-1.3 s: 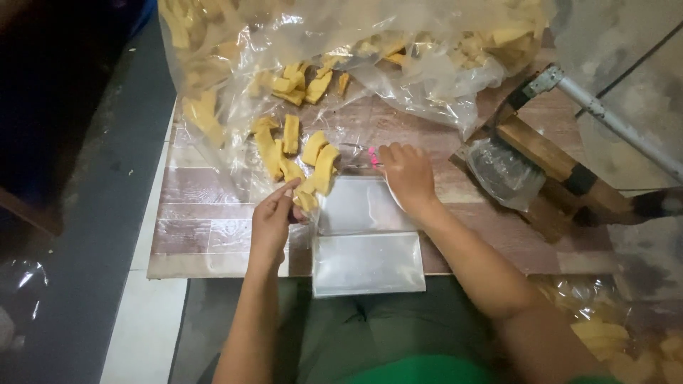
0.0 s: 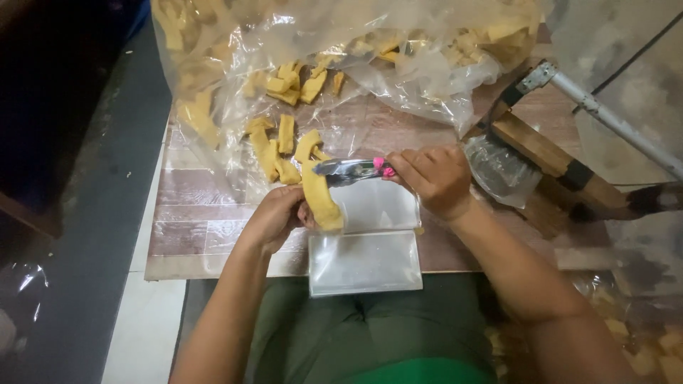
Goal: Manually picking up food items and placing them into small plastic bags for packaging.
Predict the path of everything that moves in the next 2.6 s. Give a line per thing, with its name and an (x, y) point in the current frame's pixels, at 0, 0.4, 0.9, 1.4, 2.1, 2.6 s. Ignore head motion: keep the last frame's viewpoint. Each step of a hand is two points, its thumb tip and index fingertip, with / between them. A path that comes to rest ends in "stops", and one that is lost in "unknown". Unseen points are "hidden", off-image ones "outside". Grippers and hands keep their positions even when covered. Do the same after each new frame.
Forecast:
metal tongs with pink band: (365, 170) (386, 137) (336, 135) (378, 142) (370, 175) (389, 145)
small clear plastic bag of yellow food pieces: (309, 213) (278, 199) (278, 202) (313, 196) (311, 219) (306, 204)
long yellow food strip: (319, 196) (276, 186) (279, 194) hidden hidden hidden
curved yellow food strip: (306, 145) (306, 145) (299, 139) (315, 179) (311, 193) (310, 199)
flat yellow food strip: hidden (313, 175) (313, 175) (313, 175) (313, 175) (334, 132)
left hand: (309, 189)/(308, 211) (265, 176)/(281, 166) (261, 189)/(275, 174) (298, 181)/(305, 170) (309, 224)/(314, 216) (297, 210)/(294, 187)
right hand: (386, 174)/(389, 156) (399, 157)/(404, 131) (353, 145)/(352, 129) (395, 157)/(396, 142) (385, 187)/(387, 174) (400, 162)/(406, 145)

